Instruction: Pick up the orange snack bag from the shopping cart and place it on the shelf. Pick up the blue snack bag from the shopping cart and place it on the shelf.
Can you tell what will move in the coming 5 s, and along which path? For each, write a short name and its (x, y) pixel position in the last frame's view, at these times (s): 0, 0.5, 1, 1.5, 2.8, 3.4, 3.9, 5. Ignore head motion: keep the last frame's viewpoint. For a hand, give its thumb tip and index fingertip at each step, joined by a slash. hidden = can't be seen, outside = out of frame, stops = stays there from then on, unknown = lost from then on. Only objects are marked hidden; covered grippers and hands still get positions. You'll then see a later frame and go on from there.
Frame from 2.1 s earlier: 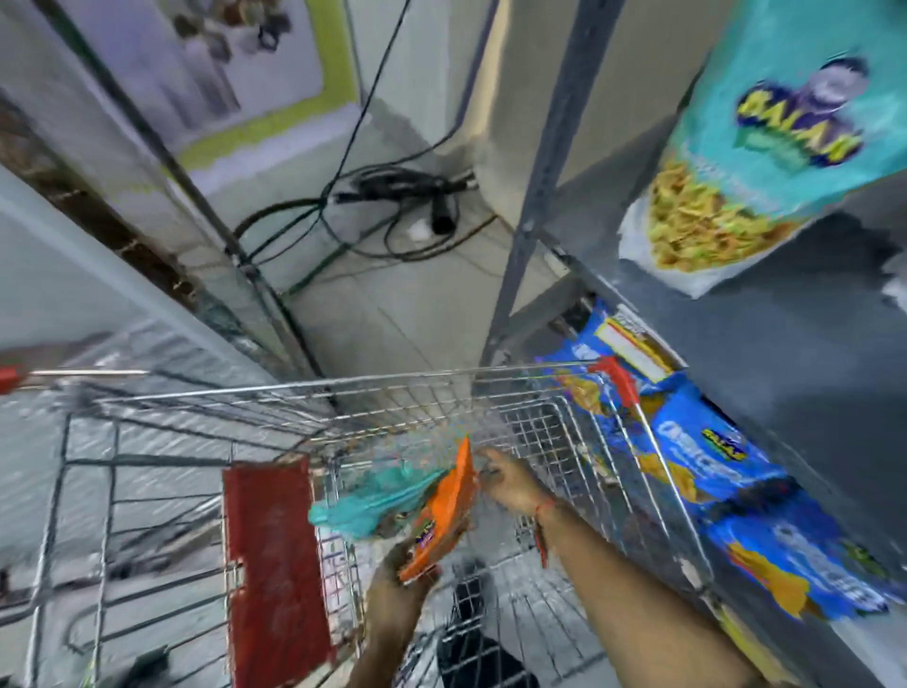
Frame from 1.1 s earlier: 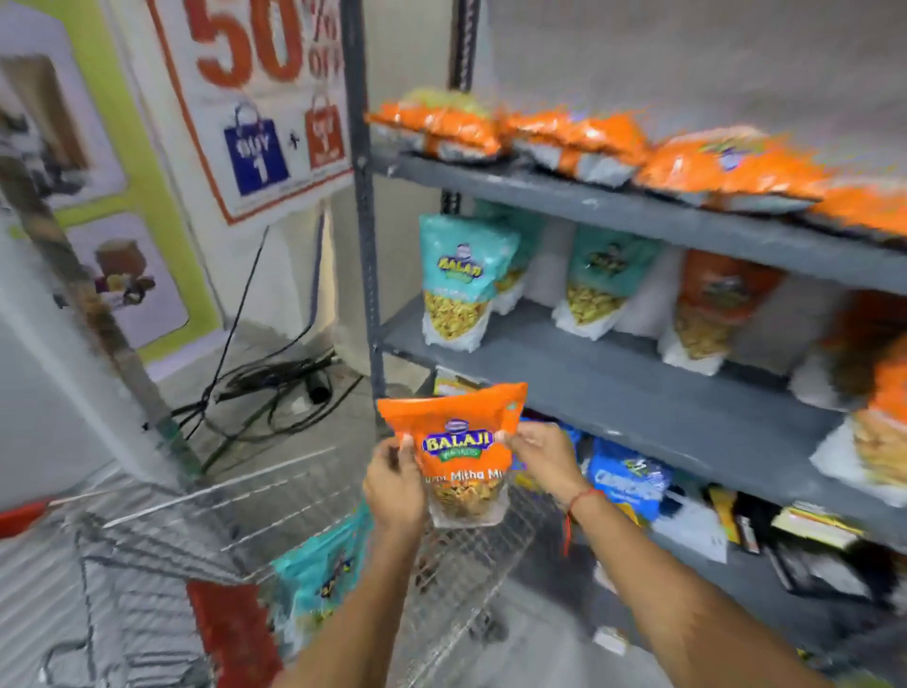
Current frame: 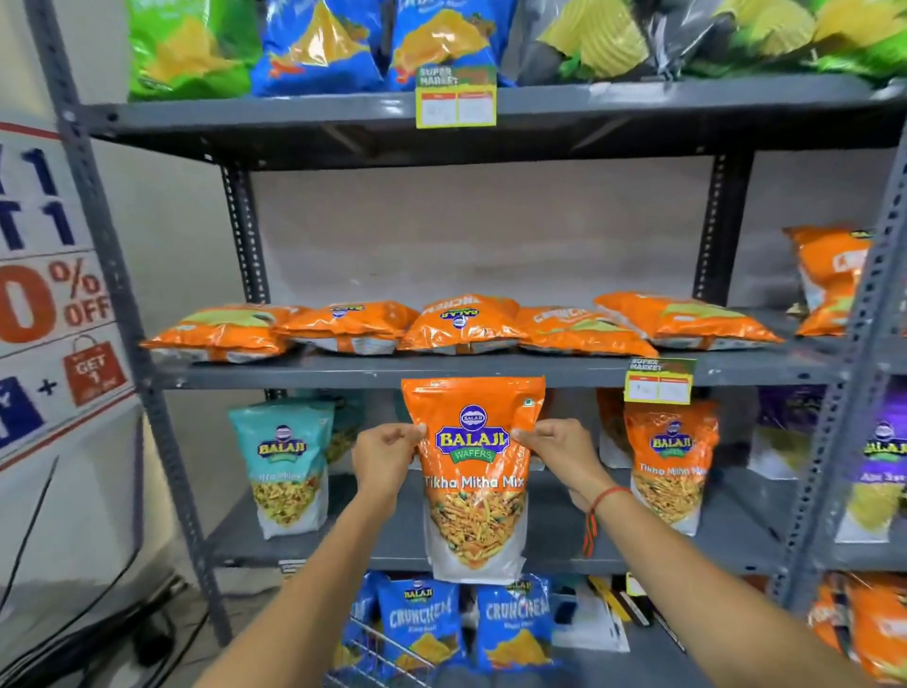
orange Balaji Tikha Mitha Mix bag: (475, 475) (535, 466) stops
teal Balaji Khatta Mitha Mix bag: hidden hidden hidden hidden outside (229, 672) (322, 494) (412, 454)
left hand: (424, 426)/(427, 437) (500, 432)/(505, 439) (509, 437)/(510, 445) (384, 466)/(373, 464) outside (155, 673)/outside (255, 433)/(259, 454) (379, 429)/(382, 431)
right hand: (509, 430)/(519, 451) (560, 433)/(578, 458) (564, 440)/(569, 456) (460, 429)/(474, 419) outside (287, 622)/(312, 632) (385, 432)/(401, 454) (449, 431)/(445, 443)

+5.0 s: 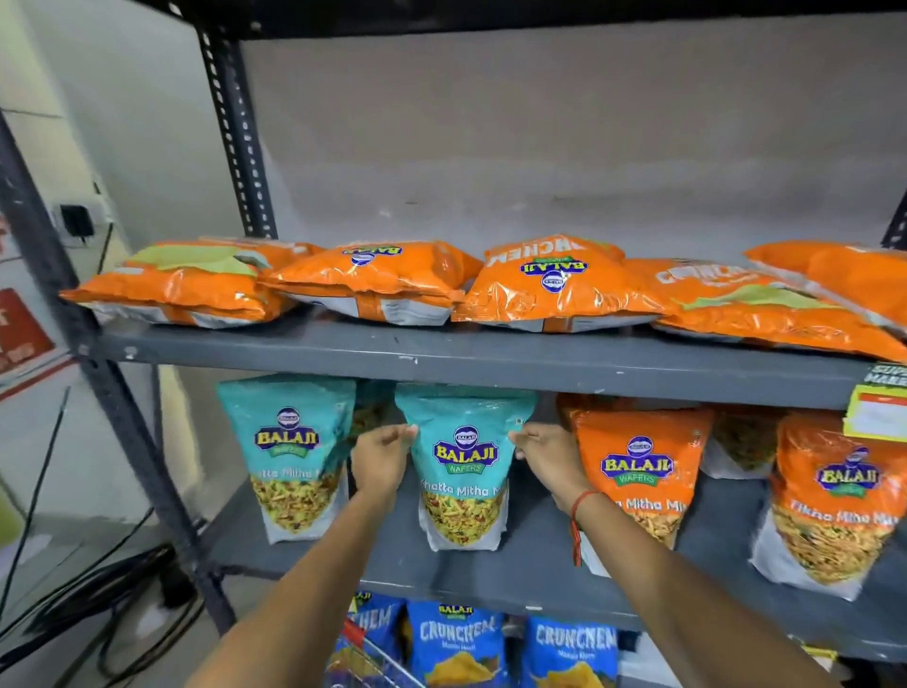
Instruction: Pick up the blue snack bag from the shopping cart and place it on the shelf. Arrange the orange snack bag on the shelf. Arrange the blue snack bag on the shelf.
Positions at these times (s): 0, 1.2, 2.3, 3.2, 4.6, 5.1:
left hand: (418, 427)/(422, 432) (452, 519)/(421, 487) (613, 550)/(591, 527) (798, 604)/(755, 569) (510, 602)/(476, 572) (302, 559)/(262, 547)
right hand: (515, 434)/(508, 450) (468, 538)/(492, 488) (654, 569)/(656, 537) (874, 630)/(895, 599) (600, 600)/(621, 572) (362, 573)/(370, 542)

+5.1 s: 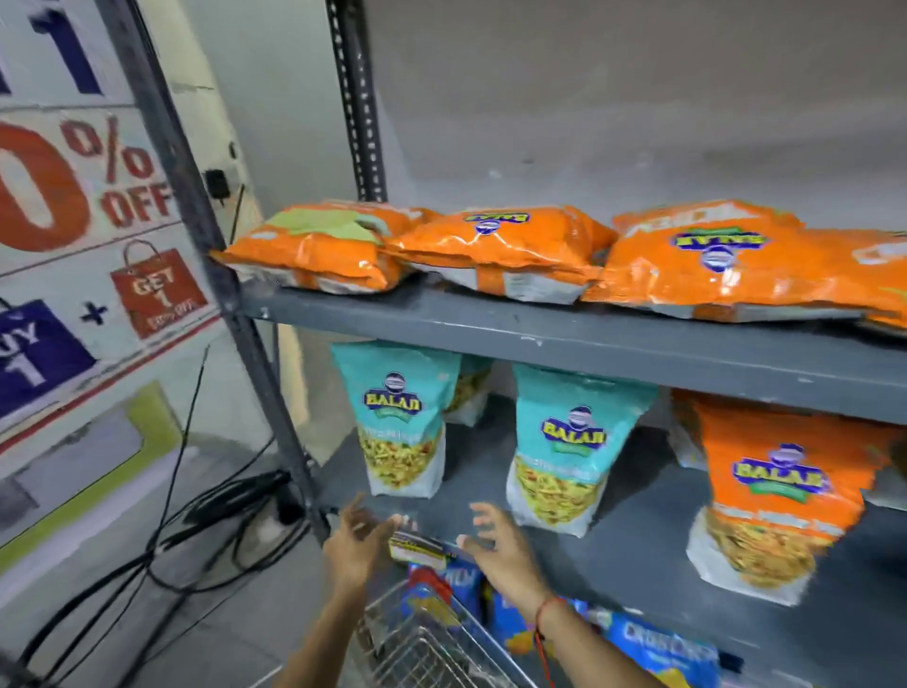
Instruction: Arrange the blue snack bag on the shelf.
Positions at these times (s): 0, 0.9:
left hand: (405, 519)/(369, 500) (395, 488)/(375, 459)
right hand: (459, 542)/(467, 512) (406, 490)/(447, 451)

